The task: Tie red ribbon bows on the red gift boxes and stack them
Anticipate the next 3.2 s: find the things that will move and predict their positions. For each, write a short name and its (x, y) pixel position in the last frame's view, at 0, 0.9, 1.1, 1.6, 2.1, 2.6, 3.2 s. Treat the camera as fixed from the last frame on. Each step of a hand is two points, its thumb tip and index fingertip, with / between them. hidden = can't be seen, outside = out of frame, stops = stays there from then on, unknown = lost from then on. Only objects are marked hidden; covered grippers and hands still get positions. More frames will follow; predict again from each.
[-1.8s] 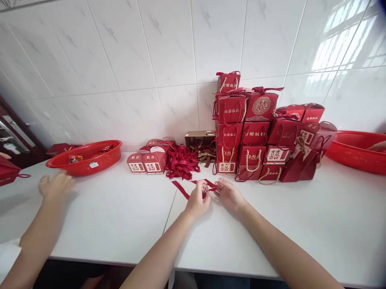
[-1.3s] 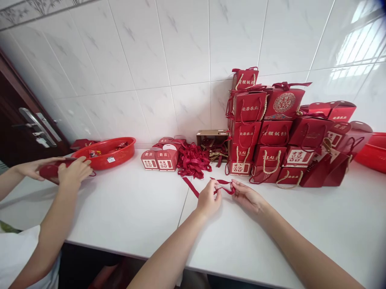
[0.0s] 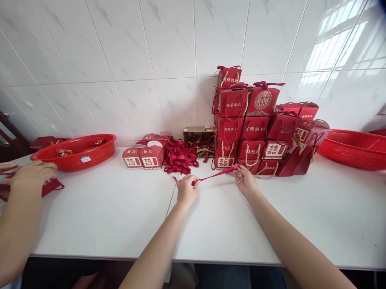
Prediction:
red satin ribbon: (211, 177) (196, 190) (201, 189) (201, 187) (207, 190) (208, 190) (198, 175)
left hand: (197, 181)/(199, 182) (172, 182)/(175, 186) (185, 184)/(185, 189) (197, 192)/(198, 197) (198, 199)/(199, 203) (198, 200)/(198, 203) (158, 177)/(159, 179)
right hand: (237, 168)/(240, 166) (203, 188)/(202, 195) (195, 189)/(189, 197) (204, 183)/(207, 185) (215, 177)/(219, 177) (220, 174)/(225, 173) (233, 170)/(233, 166)

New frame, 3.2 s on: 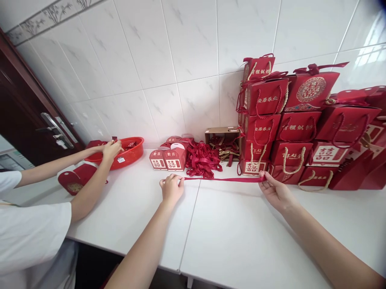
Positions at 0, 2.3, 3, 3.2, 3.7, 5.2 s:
red satin ribbon: (223, 179) hidden (269, 198) (269, 198) (267, 199) (264, 201)
small red gift box with rounded flaps: (175, 159) (219, 182) stops
left hand: (182, 179)/(183, 181) (210, 187)/(207, 171) (206, 180)/(210, 176) (206, 180)/(209, 178) (205, 180)/(206, 185) (205, 179)/(207, 183)

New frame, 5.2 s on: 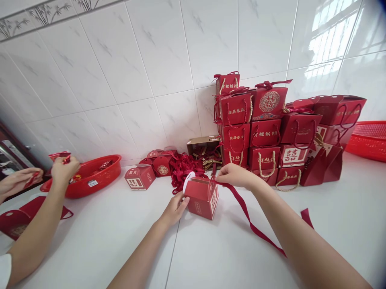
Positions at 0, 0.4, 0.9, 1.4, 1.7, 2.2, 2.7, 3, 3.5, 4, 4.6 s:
left hand: (188, 196)/(191, 200) (188, 196)/(191, 201) (188, 196)/(192, 200) (189, 196)/(191, 201) (189, 196)/(191, 202) (189, 196)/(192, 200) (189, 196)/(191, 202) (189, 196)/(191, 201) (188, 196)/(190, 203) (186, 184)/(186, 181) (200, 181)/(205, 180)
right hand: (217, 182)/(220, 185) (214, 181)/(217, 183) (212, 180)/(213, 176) (213, 180)/(213, 176) (212, 178)/(213, 176) (212, 179)/(213, 176) (212, 182)/(211, 178) stops

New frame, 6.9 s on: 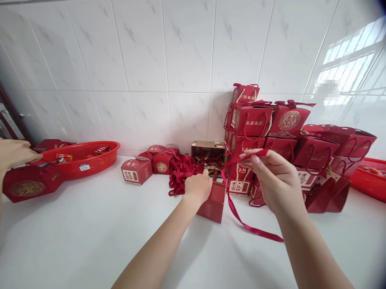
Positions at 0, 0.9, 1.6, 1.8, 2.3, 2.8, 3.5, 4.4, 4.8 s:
red satin ribbon: (230, 202) (223, 182) (222, 190) (219, 187) (215, 189) (213, 182) (206, 173) (199, 168) (199, 178)
small red gift box with rounded flaps: (211, 202) hidden (221, 208) stops
right hand: (253, 157)/(246, 154) (226, 166)/(224, 167) (220, 174)/(223, 170) (217, 176)/(220, 172) (213, 177)/(216, 176) (213, 176)/(215, 176) stops

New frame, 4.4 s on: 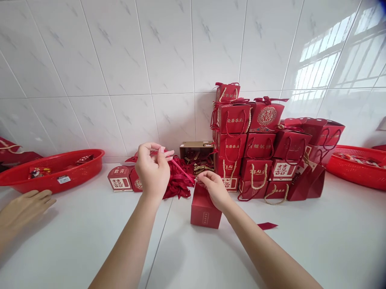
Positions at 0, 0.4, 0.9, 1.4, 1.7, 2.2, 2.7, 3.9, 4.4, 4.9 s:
red satin ribbon: (182, 170) (185, 180) (186, 197) (198, 188) (195, 186) (195, 186) (194, 182) (183, 170) (177, 164) (188, 190)
small red gift box with rounded flaps: (206, 207) (206, 207) (205, 208) (205, 208) (205, 208) (205, 209) (205, 209) (200, 217) stops
left hand: (162, 149)/(159, 148) (176, 175)/(174, 175) (203, 184)/(197, 186) (204, 195)/(198, 191) (190, 194)/(196, 188) (193, 182)/(191, 188) (195, 168)/(188, 176) (176, 150)/(178, 150) (175, 154)/(176, 143) (201, 178)/(196, 182)
right hand: (199, 176)/(199, 179) (198, 177)/(199, 179) (204, 173)/(204, 175) (205, 172)/(205, 175) (204, 171)/(205, 176) (202, 170)/(203, 179) (201, 170)/(201, 179) (191, 177)/(193, 186) (191, 177)/(192, 186) (197, 174)/(195, 181)

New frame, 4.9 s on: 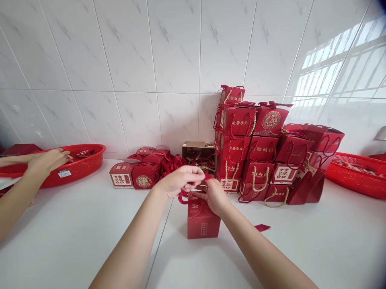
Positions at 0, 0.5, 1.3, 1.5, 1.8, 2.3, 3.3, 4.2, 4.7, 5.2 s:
red satin ribbon: (192, 189) (219, 207) (226, 200) (213, 194) (220, 184) (220, 184) (226, 180) (236, 189) (240, 189) (241, 187)
small red gift box with rounded flaps: (203, 218) (204, 219) (205, 217) (205, 218) (205, 217) (205, 218) (207, 221) (215, 247) (220, 249) (217, 239)
left hand: (207, 177)/(201, 180) (216, 203)/(207, 202) (215, 203)/(207, 203) (215, 204)/(207, 204) (214, 203)/(206, 204) (214, 204)/(206, 204) (219, 209)/(210, 208) (236, 227)/(225, 226) (235, 222)/(227, 219) (180, 147)/(176, 146)
right hand: (201, 174)/(199, 180) (214, 168)/(209, 173) (224, 196)/(217, 189) (222, 181)/(215, 176) (221, 166)/(222, 167) (240, 153)/(238, 158) (244, 149)/(252, 141) (247, 148)/(251, 150) (252, 147)/(255, 149) (272, 143)/(274, 145)

